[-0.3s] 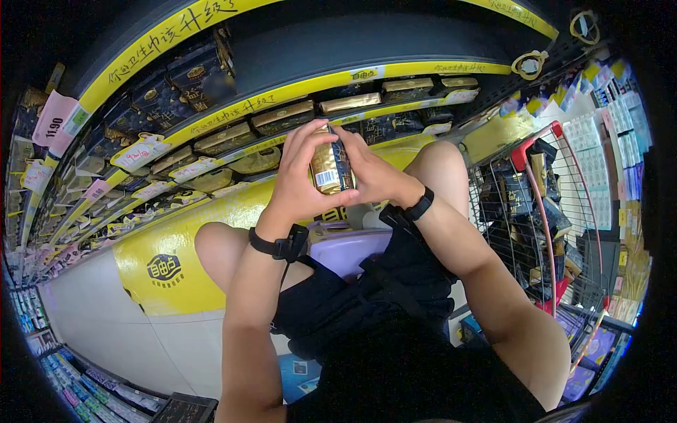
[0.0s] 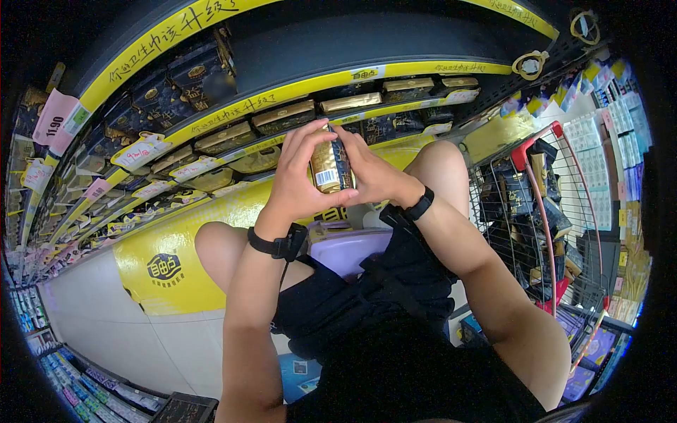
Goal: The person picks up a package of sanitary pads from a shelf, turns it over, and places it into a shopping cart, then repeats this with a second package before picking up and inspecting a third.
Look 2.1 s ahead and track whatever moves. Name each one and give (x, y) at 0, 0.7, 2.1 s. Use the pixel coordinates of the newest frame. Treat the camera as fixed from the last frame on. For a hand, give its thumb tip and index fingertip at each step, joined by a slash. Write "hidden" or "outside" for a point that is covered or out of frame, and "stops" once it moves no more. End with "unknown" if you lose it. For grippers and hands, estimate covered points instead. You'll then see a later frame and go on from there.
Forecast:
left hand: (353, 190)/(334, 137) (354, 190)/(335, 137) (353, 189)/(321, 123)

